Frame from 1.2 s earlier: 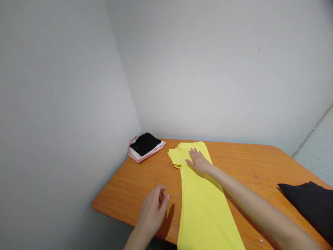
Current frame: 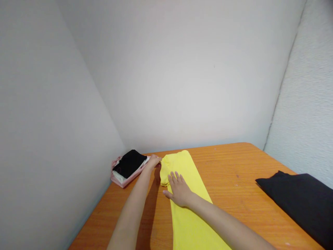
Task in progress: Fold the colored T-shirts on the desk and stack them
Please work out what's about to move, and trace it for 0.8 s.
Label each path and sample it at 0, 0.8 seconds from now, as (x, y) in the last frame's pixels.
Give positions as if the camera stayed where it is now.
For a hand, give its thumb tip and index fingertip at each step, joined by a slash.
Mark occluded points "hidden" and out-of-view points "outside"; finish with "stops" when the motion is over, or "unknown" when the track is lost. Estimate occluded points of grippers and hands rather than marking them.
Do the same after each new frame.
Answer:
left hand: (164, 154)/(163, 154) (177, 169)/(174, 160)
right hand: (164, 190)/(169, 175) outside/(163, 217)

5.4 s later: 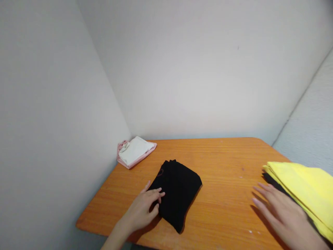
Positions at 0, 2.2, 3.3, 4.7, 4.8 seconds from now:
black T-shirt with heart print: (177, 191) (244, 230) (206, 187) (182, 199) (182, 202)
left hand: (158, 206)/(166, 205) (109, 149)/(117, 138) (205, 213)/(204, 190) (164, 227)/(164, 228) (160, 229)/(161, 230)

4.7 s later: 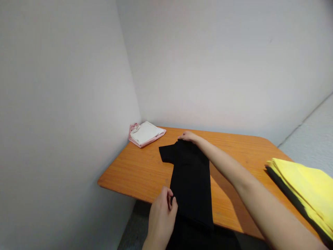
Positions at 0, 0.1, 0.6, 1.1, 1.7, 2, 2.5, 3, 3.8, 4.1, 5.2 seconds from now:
black T-shirt with heart print: (190, 182) (191, 185) (195, 186) (194, 177) (192, 176) (193, 180) (191, 184) (196, 189) (254, 200) outside hidden
left hand: (175, 198)/(175, 199) (170, 200)/(170, 201) (173, 198)/(176, 197) (163, 149)/(159, 150) (181, 139)/(180, 144) (195, 161)/(197, 156) (181, 221)/(196, 187) (186, 192)/(186, 195) (252, 185)/(241, 178) (312, 191)/(292, 172) (162, 134)/(158, 131)
right hand: (178, 138)/(183, 141) (174, 142)/(179, 143) (173, 139)/(174, 143) (175, 174)/(179, 161) (174, 199)/(175, 175) (185, 207)/(177, 193) (222, 231)/(207, 208) (232, 198)/(226, 200) (299, 196)/(303, 190) outside unknown

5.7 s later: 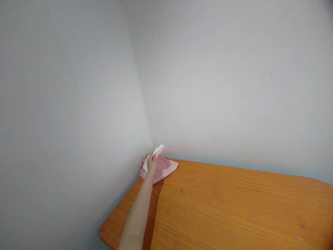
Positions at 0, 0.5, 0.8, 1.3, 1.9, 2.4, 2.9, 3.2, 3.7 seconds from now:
white T-shirt: (176, 189) (209, 232) (201, 228) (197, 238) outside outside outside outside outside

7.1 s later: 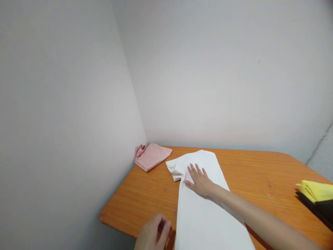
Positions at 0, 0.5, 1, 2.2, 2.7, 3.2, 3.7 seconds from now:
white T-shirt: (206, 205) (208, 192) (219, 193) (228, 237) outside (232, 212) outside
right hand: (185, 182)/(189, 168) (185, 184)/(192, 169) (182, 213)/(184, 192) outside outside (243, 225)/(254, 230) outside

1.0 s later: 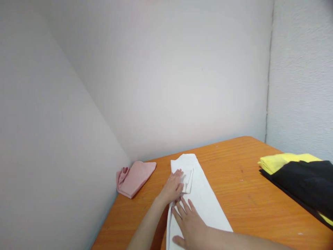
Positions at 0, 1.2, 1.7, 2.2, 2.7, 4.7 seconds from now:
white T-shirt: (195, 201) (204, 232) outside (205, 216) (246, 207) outside
pink T-shirt: (135, 178) (135, 178) (135, 178) (135, 178) (135, 178) (188, 230)
left hand: (183, 186)/(185, 175) outside outside (182, 190)/(177, 192) (224, 175)/(216, 168) outside
right hand: (172, 236)/(172, 208) outside outside (228, 224)/(239, 224) (306, 200)/(318, 203) unknown

